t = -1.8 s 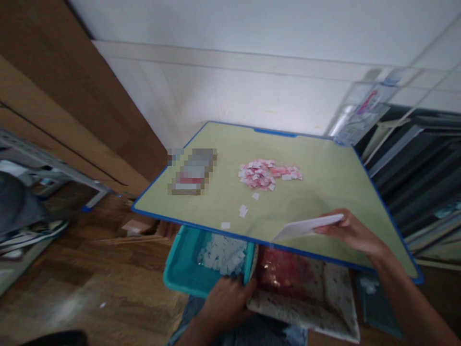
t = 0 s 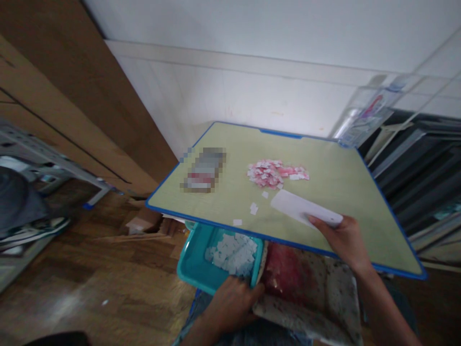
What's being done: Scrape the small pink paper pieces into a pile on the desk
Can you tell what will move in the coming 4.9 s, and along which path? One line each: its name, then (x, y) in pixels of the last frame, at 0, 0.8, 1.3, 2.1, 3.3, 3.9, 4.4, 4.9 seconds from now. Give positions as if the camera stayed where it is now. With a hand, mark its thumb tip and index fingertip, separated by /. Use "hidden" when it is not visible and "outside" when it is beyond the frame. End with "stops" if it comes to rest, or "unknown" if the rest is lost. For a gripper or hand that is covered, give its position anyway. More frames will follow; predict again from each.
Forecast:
white plastic scraper: (305, 210) (293, 199) (285, 214) (270, 221) (316, 190) (313, 199) (318, 219) (276, 233)
right hand: (311, 220)/(308, 221) (297, 207)/(295, 205) (288, 221)/(286, 223) (275, 229)/(273, 232) (319, 195)/(318, 196) (320, 204)/(316, 205) (322, 226)/(318, 224) (282, 233)/(271, 231)

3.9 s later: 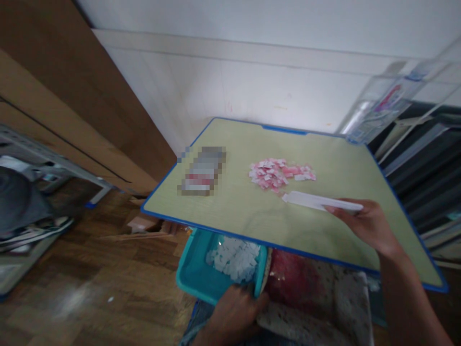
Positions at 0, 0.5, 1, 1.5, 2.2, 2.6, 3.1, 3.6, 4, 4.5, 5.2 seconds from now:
white plastic scraper: (321, 203) (327, 225) (281, 242) (287, 227) (294, 229) (307, 202) (318, 191) (344, 229) (329, 220) (328, 221) (334, 227)
right hand: (330, 209)/(324, 209) (332, 233)/(326, 230) (288, 243)/(276, 240) (292, 236)/(288, 236) (296, 238)/(293, 238) (316, 208)/(306, 202) (324, 195)/(317, 193) (361, 232)/(343, 227) (344, 229)/(329, 221) (343, 228)/(326, 222) (347, 234)/(328, 227)

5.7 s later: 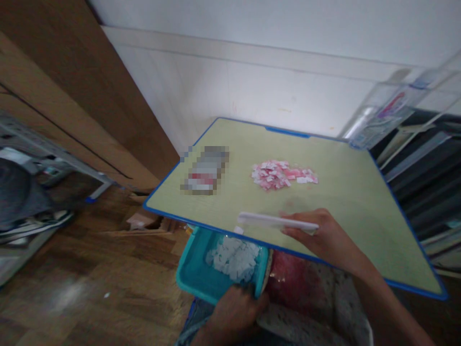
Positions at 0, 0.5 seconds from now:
right hand: (284, 232)/(275, 233) (280, 237)/(277, 243)

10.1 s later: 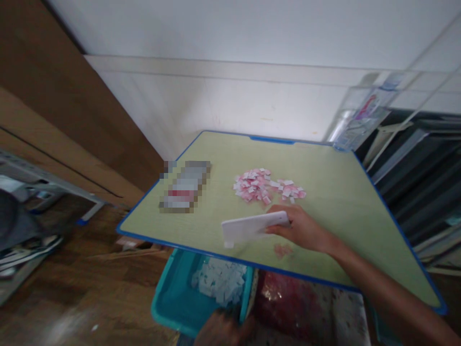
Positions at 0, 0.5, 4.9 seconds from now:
white plastic scraper: (254, 227) (250, 234) (284, 203)
right hand: (267, 231)/(267, 228) (262, 239)/(264, 236) (292, 208)/(288, 207)

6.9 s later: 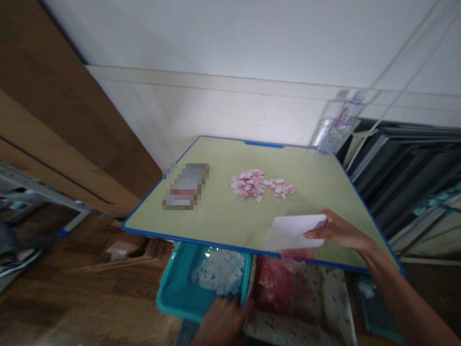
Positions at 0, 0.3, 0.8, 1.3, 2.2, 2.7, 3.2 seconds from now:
white plastic scraper: (296, 232) (300, 238) (305, 245) (335, 195) (282, 195) (255, 225) (283, 187)
right hand: (307, 239)/(304, 238) (310, 247)/(307, 244) (313, 254)/(312, 257) (338, 206)/(341, 197) (288, 197)/(287, 192) (264, 225)/(258, 225) (287, 193)/(284, 191)

